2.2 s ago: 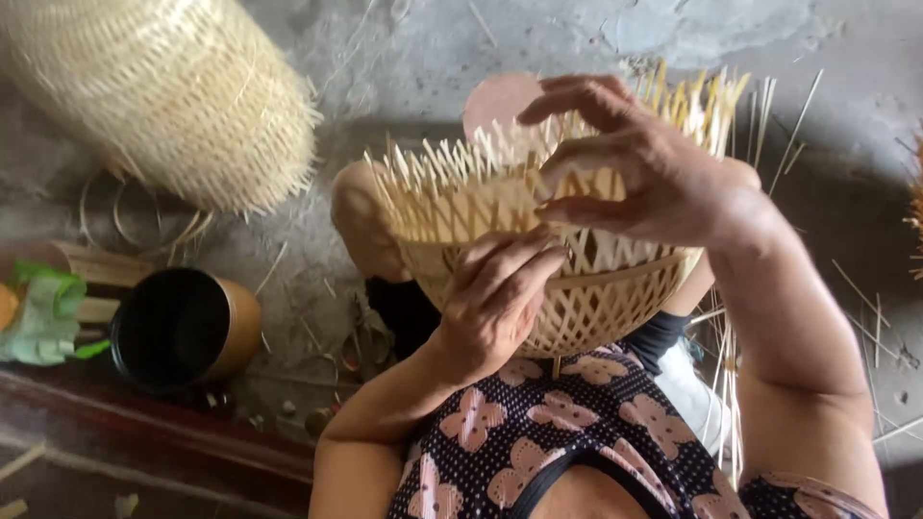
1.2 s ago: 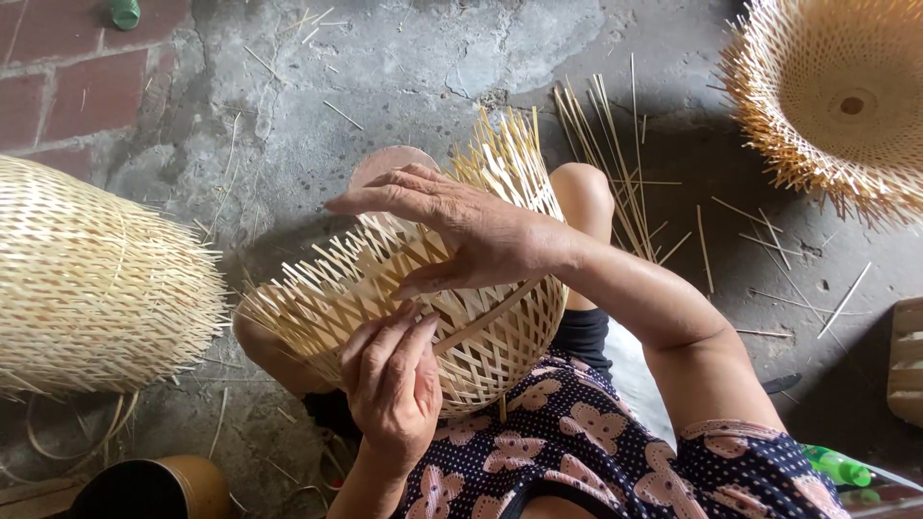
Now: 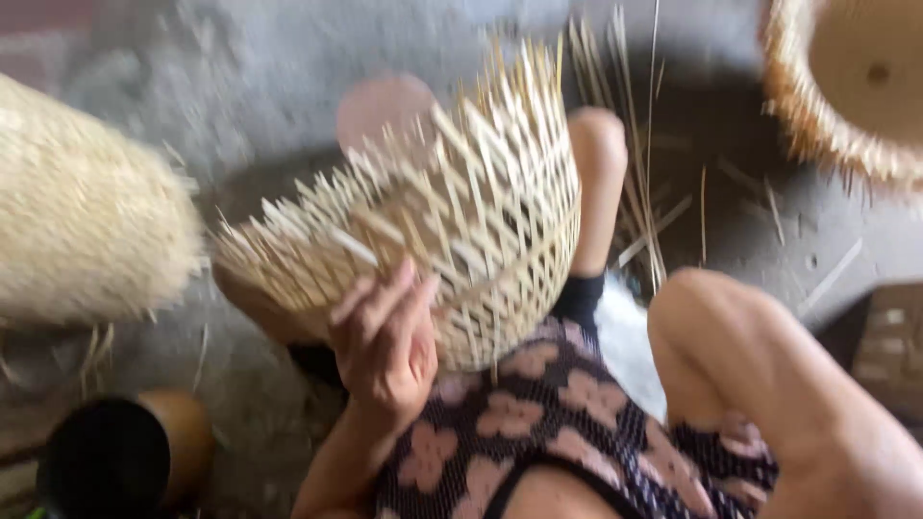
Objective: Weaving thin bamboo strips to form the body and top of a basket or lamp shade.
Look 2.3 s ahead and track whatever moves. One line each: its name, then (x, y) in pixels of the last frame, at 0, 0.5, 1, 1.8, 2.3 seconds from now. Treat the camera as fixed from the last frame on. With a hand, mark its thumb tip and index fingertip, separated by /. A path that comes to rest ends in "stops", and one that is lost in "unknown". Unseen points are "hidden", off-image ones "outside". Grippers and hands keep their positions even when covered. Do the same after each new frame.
dome-shaped woven bamboo basket: (433, 238) (435, 273) (434, 264) (440, 281) (427, 285)
thin bamboo hoop: (469, 296) (479, 316) (483, 312) (485, 322) (465, 326)
round wooden mold with center post: (411, 231) (420, 256) (420, 261) (420, 268) (406, 272)
short bamboo pin: (493, 375) (495, 400) (499, 405) (505, 411) (496, 411)
left hand: (426, 303)/(428, 285) (439, 323)/(431, 305) (429, 330)/(427, 312) (425, 348)/(410, 327) (392, 370)/(320, 318)
right hand: (550, 402)/(517, 382) (592, 388)/(562, 393) (708, 478)/(681, 504) (564, 283)/(550, 197) (560, 274)/(555, 164)

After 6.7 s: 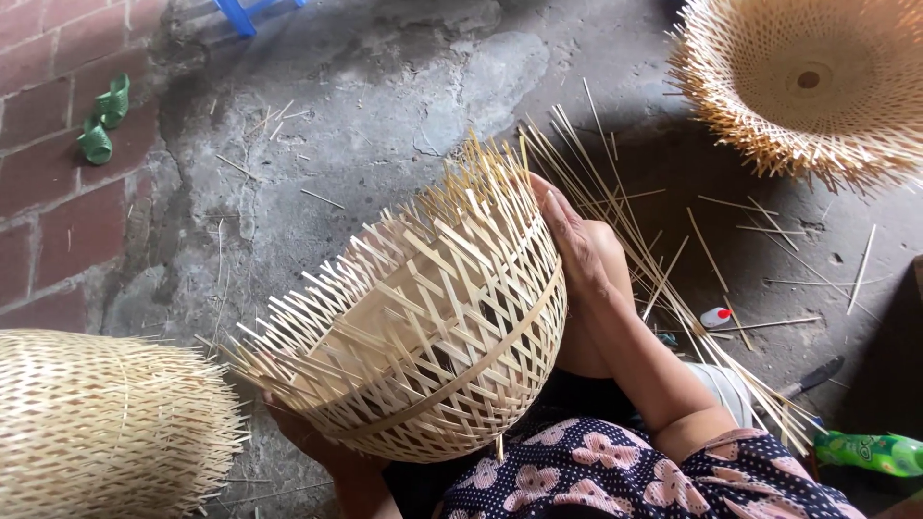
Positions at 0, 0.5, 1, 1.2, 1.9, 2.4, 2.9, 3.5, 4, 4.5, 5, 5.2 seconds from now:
dome-shaped woven bamboo basket: (425, 317) (422, 319) (422, 315) (437, 351) (435, 324) (450, 324) (442, 318) (438, 326) stops
thin bamboo hoop: (461, 379) (458, 380) (460, 375) (468, 397) (466, 366) (477, 388) (475, 387) (471, 390) (472, 389) stops
round wooden mold with center post: (397, 303) (393, 305) (393, 302) (415, 338) (412, 315) (422, 317) (420, 304) stops
short bamboo pin: (499, 447) (496, 446) (495, 443) (505, 477) (501, 459) (508, 456) (505, 453) stops
right hand: (550, 198)/(524, 176) (547, 197)/(523, 176) (543, 196)/(518, 175) (545, 188)/(520, 167) (567, 200)/(539, 181) (569, 215)/(533, 195) (574, 312)/(566, 239) (556, 331)/(546, 234) (557, 333)/(547, 230) (572, 324)/(555, 208) (569, 321)/(556, 205) (597, 255)/(571, 180)

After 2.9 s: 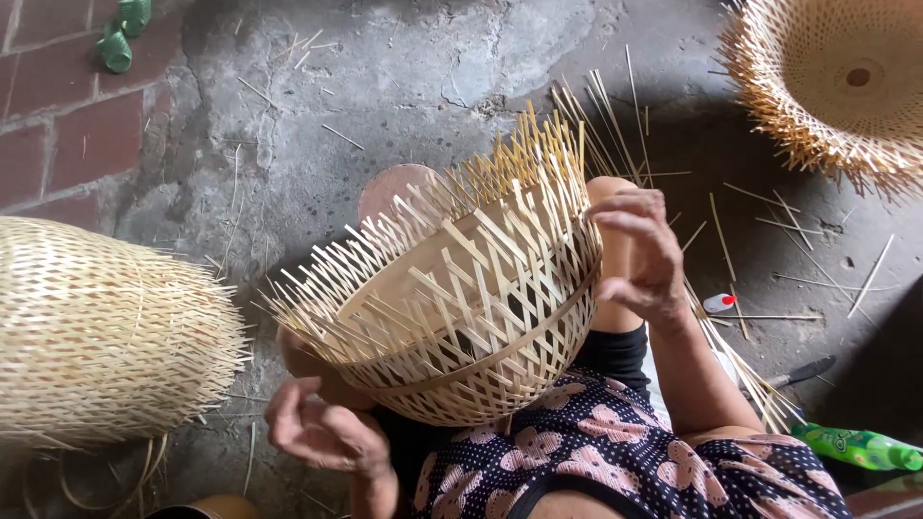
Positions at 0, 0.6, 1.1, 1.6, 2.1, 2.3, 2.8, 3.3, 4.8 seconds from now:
dome-shaped woven bamboo basket: (454, 288) (448, 295) (449, 297) (449, 294) (446, 298) (447, 295) (470, 304) (426, 265) (441, 256)
thin bamboo hoop: (483, 363) (477, 366) (478, 364) (481, 361) (478, 360) (483, 362) (479, 397) (421, 224) (473, 280)
round wooden mold with center post: (433, 271) (426, 278) (428, 280) (431, 277) (428, 280) (430, 276) (451, 275) (502, 377) (430, 227)
short bamboo pin: (506, 432) (505, 429) (506, 430) (508, 429) (506, 430) (501, 430) hidden hidden (406, 212)
left hand: (356, 407)/(298, 370) (413, 397)/(327, 362) (414, 395)/(327, 347) (418, 404)/(319, 341) (411, 402)/(312, 341) (417, 391)/(305, 347) (300, 380)/(258, 343) (270, 309)/(315, 272) (328, 242)/(320, 255)
right hand: (594, 297)/(596, 218) (572, 314)/(575, 209) (572, 316)/(575, 206) (589, 308)/(587, 183) (586, 304)/(588, 180) (626, 239)/(606, 153) (601, 181)/(572, 176) (548, 153)/(522, 171) (489, 158)/(481, 182)

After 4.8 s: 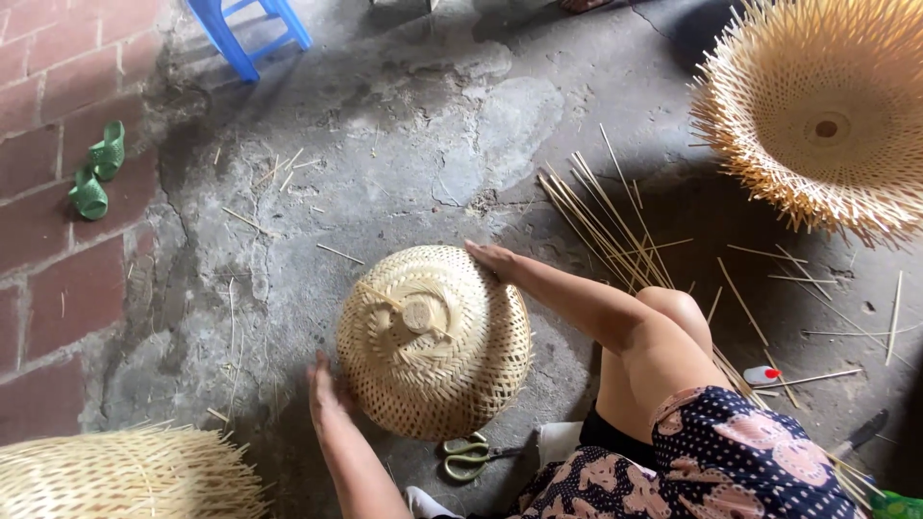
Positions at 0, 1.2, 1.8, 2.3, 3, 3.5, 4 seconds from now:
dome-shaped woven bamboo basket: (433, 340) (421, 330) (421, 331) (422, 331) (422, 330) (414, 330) (415, 333)
thin bamboo hoop: (469, 360) (463, 354) (454, 351) (451, 350) hidden hidden hidden
round wooden mold with center post: (418, 314) (401, 304) (402, 305) (404, 301) (402, 305) stops
short bamboo pin: (392, 304) (376, 290) stops
left hand: (318, 349)/(313, 361) (316, 366)/(347, 357) (321, 368)/(352, 345) (322, 358)/(341, 354) (402, 325)/(374, 307) (418, 324)/(376, 299) (417, 317)/(379, 299)
right hand: (464, 239)/(460, 262) (466, 241)/(468, 246) (463, 241)/(468, 245) (458, 239)/(461, 237) (407, 332)/(391, 290) (413, 323)/(416, 287) (414, 322)/(436, 315)

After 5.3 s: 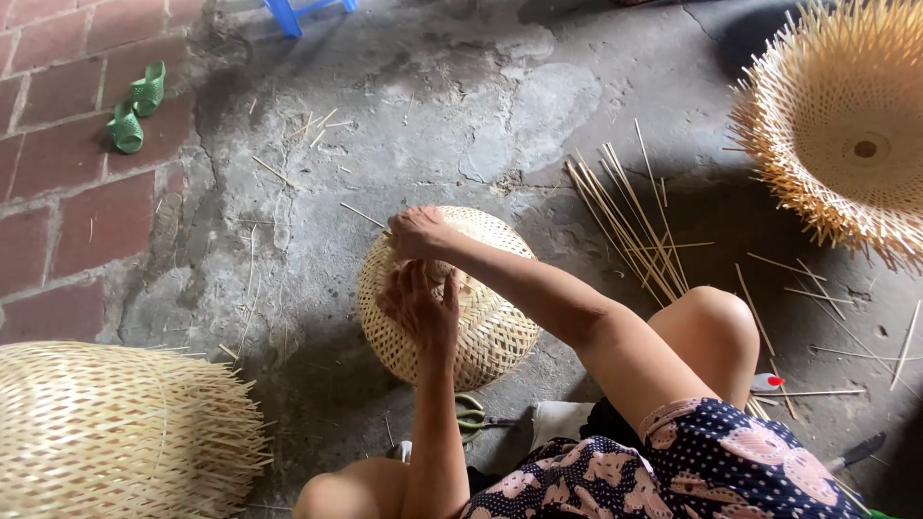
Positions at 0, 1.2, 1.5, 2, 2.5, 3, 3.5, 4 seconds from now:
short bamboo pin: (404, 245) (371, 223) (356, 147) (547, 198) (564, 245) (555, 258) (552, 256) (548, 254)
left hand: (455, 270)/(419, 255) (459, 274)/(431, 261) (469, 279)/(437, 264) (445, 276)/(421, 261) (351, 334)/(353, 332) (360, 330)/(377, 326) (360, 322)/(379, 322) (358, 319)/(378, 322)
right hand: (394, 238)/(407, 238) (360, 223)/(376, 221) (357, 164)/(357, 154) (541, 199)/(531, 205) (551, 253)/(549, 253) (540, 256)/(538, 267) (539, 250)/(538, 265) (536, 248)/(536, 262)

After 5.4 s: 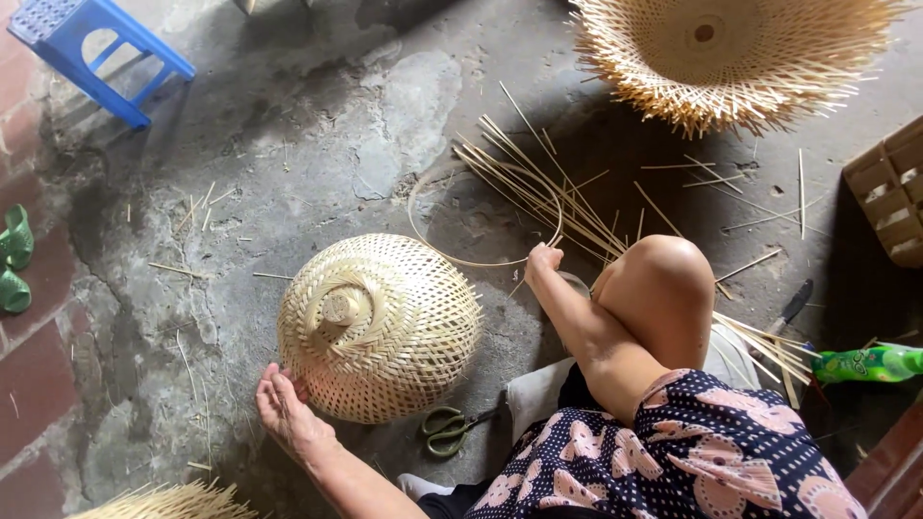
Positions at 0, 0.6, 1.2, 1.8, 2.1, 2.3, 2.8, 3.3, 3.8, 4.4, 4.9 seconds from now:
dome-shaped woven bamboo basket: (378, 327) (378, 327) (382, 327) (394, 319) (394, 306) (400, 316) (400, 319) (391, 314) (390, 331) (388, 314) (388, 309)
thin bamboo hoop: (485, 212) (507, 225) stops
short bamboo pin: (539, 255) (546, 250) (489, 243) (480, 246) hidden hidden hidden hidden hidden (478, 242) (483, 241)
left hand: (274, 375)/(271, 367) (270, 385)/(268, 382) (301, 402)/(315, 396) (311, 387)/(334, 369) (311, 368)/(330, 349) (305, 366)/(326, 346) (297, 364)/(322, 346) (297, 369)/(322, 355) (310, 357)/(300, 350) (381, 311)/(360, 304) (392, 307)/(353, 305)
right hand: (542, 240)/(541, 248) (537, 249)/(534, 246) (474, 246)/(477, 254) (467, 249)/(468, 255) (468, 244)/(464, 252) (471, 247)/(474, 256) (469, 251)/(468, 264) (461, 245)/(460, 255) (461, 261)/(458, 275) (463, 241)/(467, 251) (466, 241)/(469, 250)

